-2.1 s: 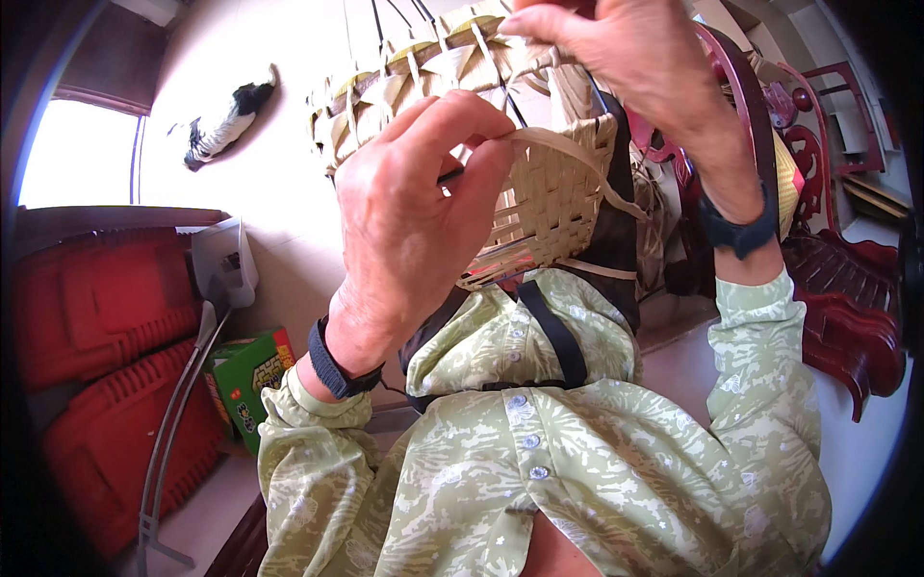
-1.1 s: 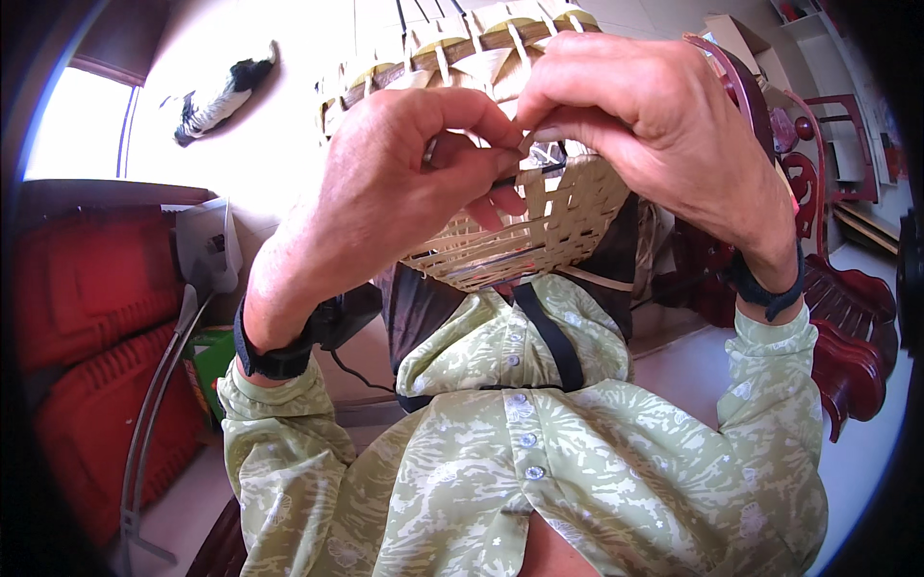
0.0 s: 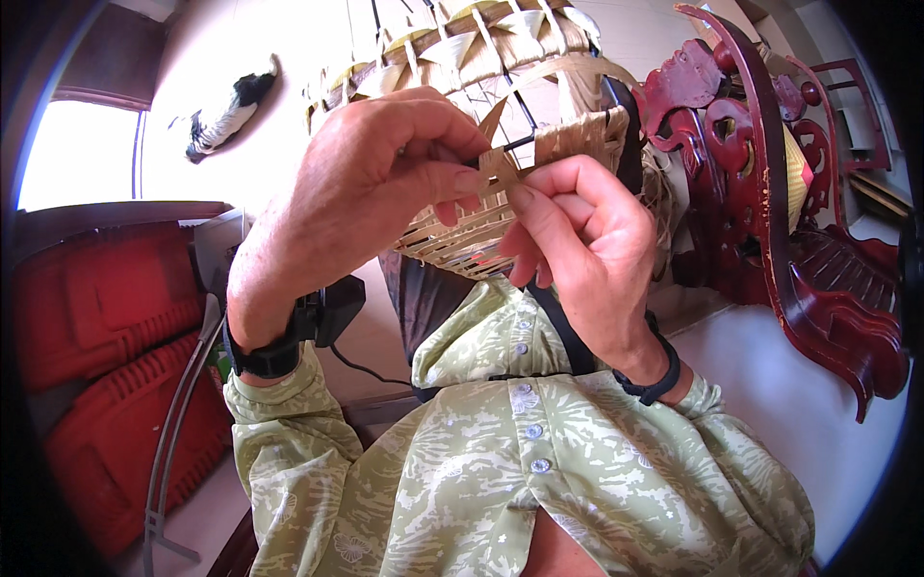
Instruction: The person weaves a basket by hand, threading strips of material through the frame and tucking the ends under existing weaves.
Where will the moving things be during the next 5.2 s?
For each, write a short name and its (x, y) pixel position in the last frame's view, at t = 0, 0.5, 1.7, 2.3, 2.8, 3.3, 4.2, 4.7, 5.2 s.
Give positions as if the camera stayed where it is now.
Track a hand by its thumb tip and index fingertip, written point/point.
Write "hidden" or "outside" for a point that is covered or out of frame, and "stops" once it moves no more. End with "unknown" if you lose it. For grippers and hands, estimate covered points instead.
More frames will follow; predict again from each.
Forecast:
left hand: (459, 185)/(471, 161) (467, 153)/(485, 150) (482, 144)/(486, 151) (479, 139)/(487, 147) (494, 149)/(489, 157) (499, 157)/(482, 152) (493, 139)/(490, 150) (478, 144)/(482, 164) (487, 139)/(490, 156)
right hand: (523, 191)/(523, 197) (517, 183)/(506, 178) (520, 176)/(525, 181) (522, 188)/(522, 182) (517, 182)/(519, 177) (515, 176)/(520, 173) (526, 185)/(527, 177) (518, 181)/(521, 176) (518, 178)/(517, 172)

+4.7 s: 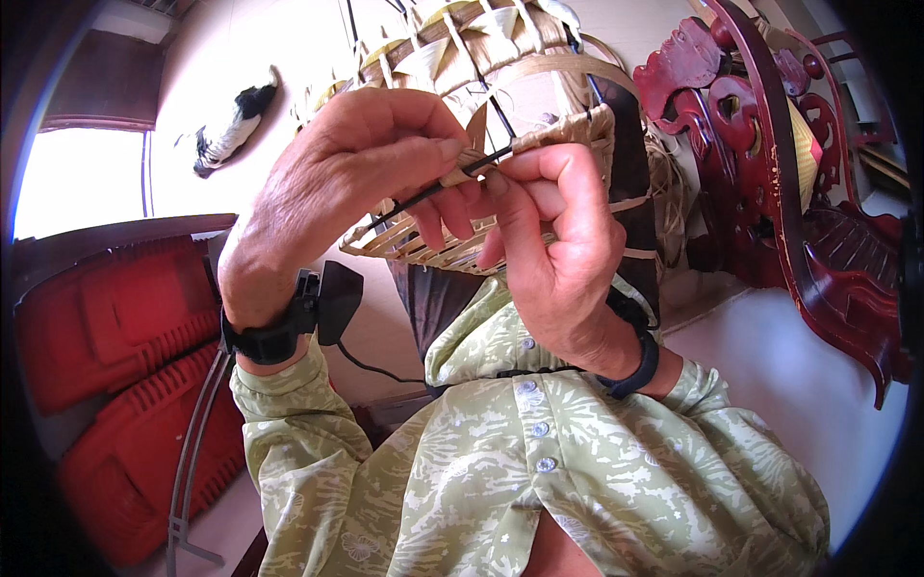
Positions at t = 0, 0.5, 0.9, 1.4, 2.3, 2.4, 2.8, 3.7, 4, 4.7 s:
flat tan weaving strip: (474, 162) (481, 154) (480, 154) (496, 179) (503, 165) (506, 170) (496, 144) (498, 168) (498, 164) (512, 173)
left hand: (455, 145)/(465, 163) (464, 138)/(472, 154) (457, 149)/(465, 145) (464, 153)/(468, 157) (488, 143)/(479, 153) (486, 145)/(476, 157) (473, 144)/(482, 146) (469, 153)/(495, 149) (472, 155)/(496, 149) (479, 168)/(495, 153)
right hand: (504, 177)/(507, 171) (504, 174)/(503, 168) (495, 183)/(502, 167) (522, 207)/(536, 211) (533, 182)/(543, 164) (532, 173)/(544, 142) (514, 148)/(495, 115) (540, 191)/(532, 177) (536, 187)/(533, 180) (539, 192)/(546, 168)

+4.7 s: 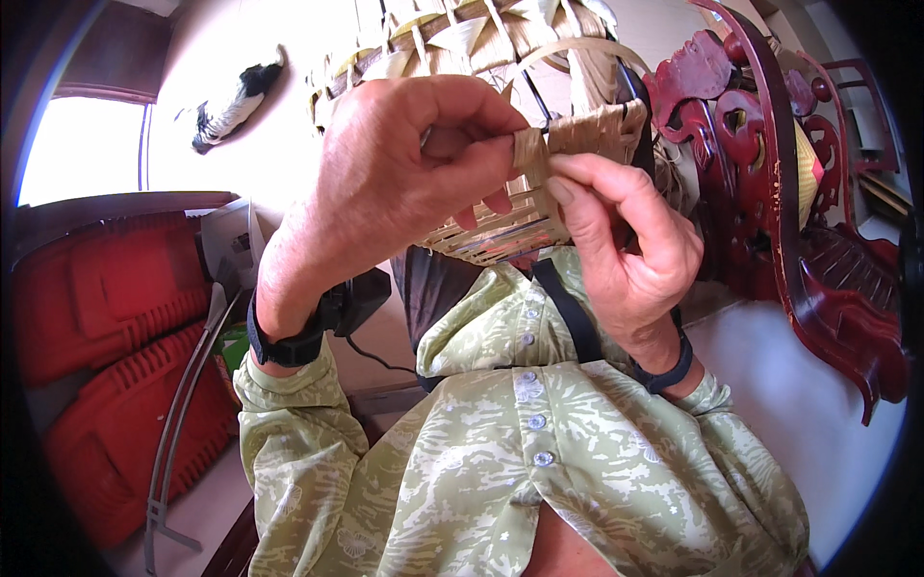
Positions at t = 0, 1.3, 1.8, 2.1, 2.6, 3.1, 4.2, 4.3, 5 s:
woven basket with wire frame: (491, 115) (490, 98) (492, 96) (495, 95) (498, 98) (500, 99) (504, 124) stops
flat tan weaving strip: (531, 159) (540, 160) (547, 53) (565, 47) (604, 39) (675, 104) (570, 209) (575, 214) (587, 217)
left hand: (498, 150)/(514, 138) (492, 158)/(508, 134) (490, 156)/(515, 127) (495, 160)/(512, 144) (498, 169)/(515, 157) (528, 152)/(510, 157) (511, 135)/(521, 116) (511, 135)/(521, 116) (500, 142)/(518, 116)
right hand: (557, 180)/(567, 156) (586, 133)/(601, 125) (574, 42)/(592, 24) outside outside/(709, 3) (795, 136)/(784, 111) (566, 218)/(571, 220) (571, 217)/(566, 221) (611, 196)/(565, 249)

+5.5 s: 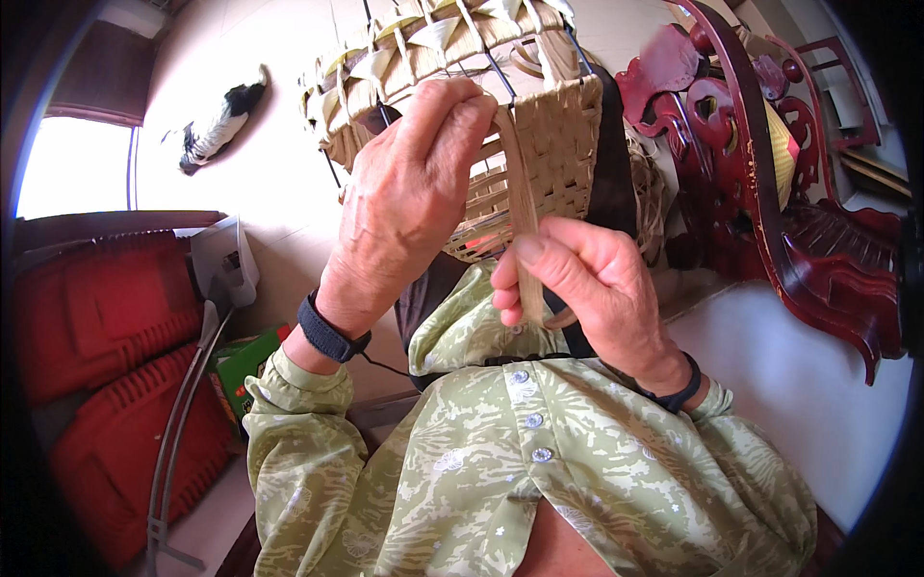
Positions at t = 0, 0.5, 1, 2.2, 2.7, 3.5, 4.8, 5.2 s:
woven basket with wire frame: (469, 113) (473, 108) (474, 107) (473, 110) (479, 105) (487, 103) stops
flat tan weaving strip: (523, 202) (539, 197) (538, 214) (503, 164) (514, 167) (519, 162) (485, 147) (482, 172)
left hand: (472, 136)/(486, 104) (468, 134)/(484, 101) (467, 137)/(484, 100) (475, 139)/(468, 123) (479, 128)/(473, 122) (497, 113)/(486, 104) (474, 153)/(468, 99) (481, 135)/(462, 116)
right hand: (525, 236)/(503, 275) (534, 163)/(518, 181) (551, 164)/(520, 194) (515, 180)/(506, 205) (521, 191)/(517, 212) (526, 190)/(518, 200) (499, 197)/(498, 215) (499, 216)/(501, 221)

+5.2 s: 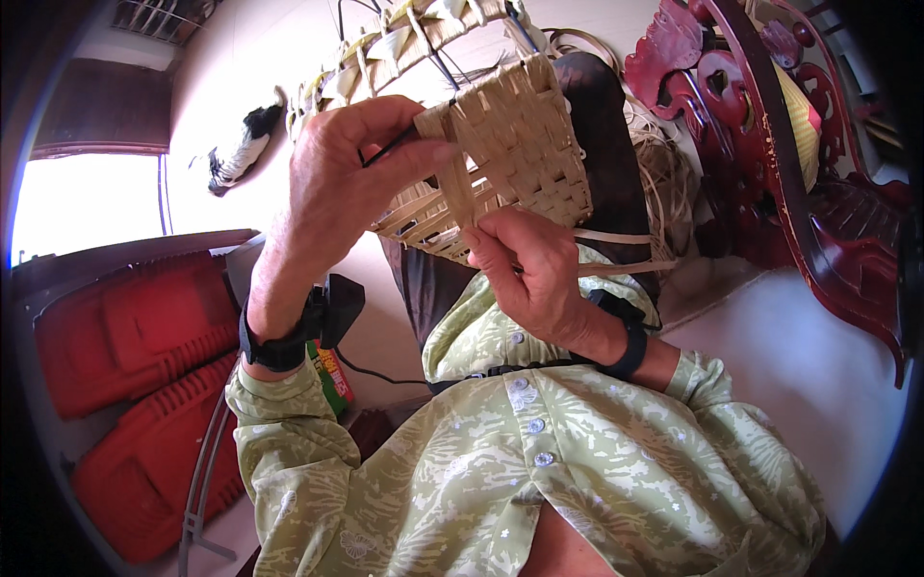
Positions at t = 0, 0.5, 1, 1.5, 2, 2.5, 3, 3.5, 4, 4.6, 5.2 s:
woven basket with wire frame: (450, 115) (445, 117) (444, 111) (436, 117) (434, 122) (424, 125) (431, 111) (447, 111) (450, 119) (448, 126) (461, 124)
flat tan weaving strip: (456, 188) (461, 179) (476, 170) (459, 164) (463, 129) (439, 138) (438, 126) (426, 137) (420, 170) (445, 154) (503, 171)
left hand: (443, 154)/(428, 136) (453, 143)/(434, 129) (466, 135)/(446, 117) (427, 166)/(420, 137) (441, 164)/(433, 109) (416, 170)/(423, 132) (397, 125)/(433, 100) (395, 119)/(425, 102) (411, 120)/(427, 117) (405, 116)/(423, 114) (411, 143)/(424, 141)
right hand: (475, 230)/(481, 234) (471, 213)/(469, 229) (475, 211)/(471, 220) (493, 197)/(496, 189) (463, 153)/(460, 143) (458, 140)/(466, 145) (466, 120)/(470, 116) (463, 146)/(477, 130) (489, 174)/(498, 160) (426, 285)/(414, 268) (577, 181)/(597, 149)

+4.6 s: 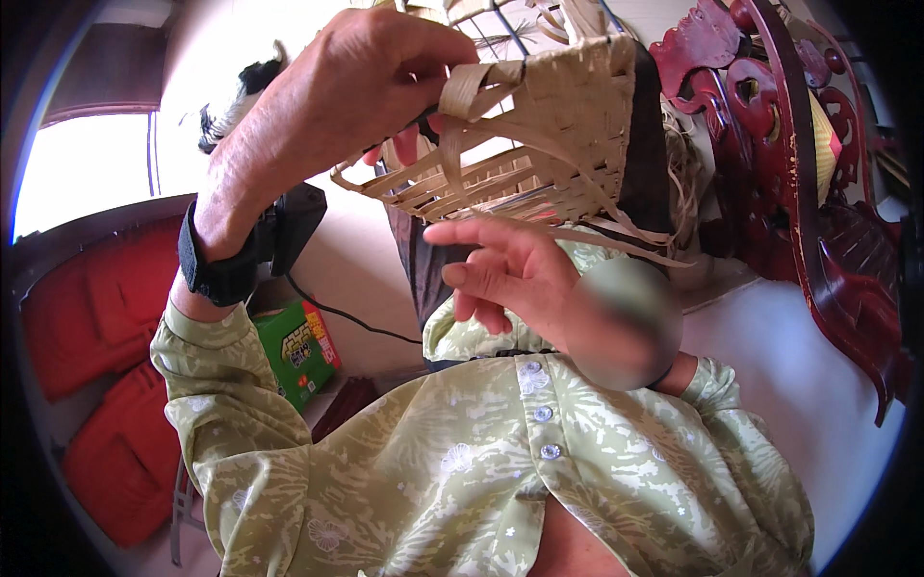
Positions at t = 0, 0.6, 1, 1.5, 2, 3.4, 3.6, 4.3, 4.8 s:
woven basket with wire frame: (491, 98) (506, 99) (475, 101) (549, 76) (555, 161) (586, 167) (587, 164) (597, 164) (600, 161)
flat tan weaving strip: (484, 130) (546, 157) (507, 107) (523, 78) (479, 186) (572, 216) (585, 216) (603, 203) (604, 193)
left hand: (442, 81)/(462, 81) (446, 113)/(459, 112) (400, 83)/(413, 74) (468, 139)/(476, 136) (497, 231)/(496, 240) (548, 243)/(556, 232) (559, 255)/(562, 218) (551, 236)/(548, 222) (546, 231)/(537, 234)
right hand: (449, 277)/(432, 253) (620, 178)/(643, 147) (606, 106)/(600, 90) outside (444, 90)/(470, 75) (561, 254)/(581, 242) (572, 238)/(586, 227) (584, 235)/(601, 219) (610, 226)/(594, 214)

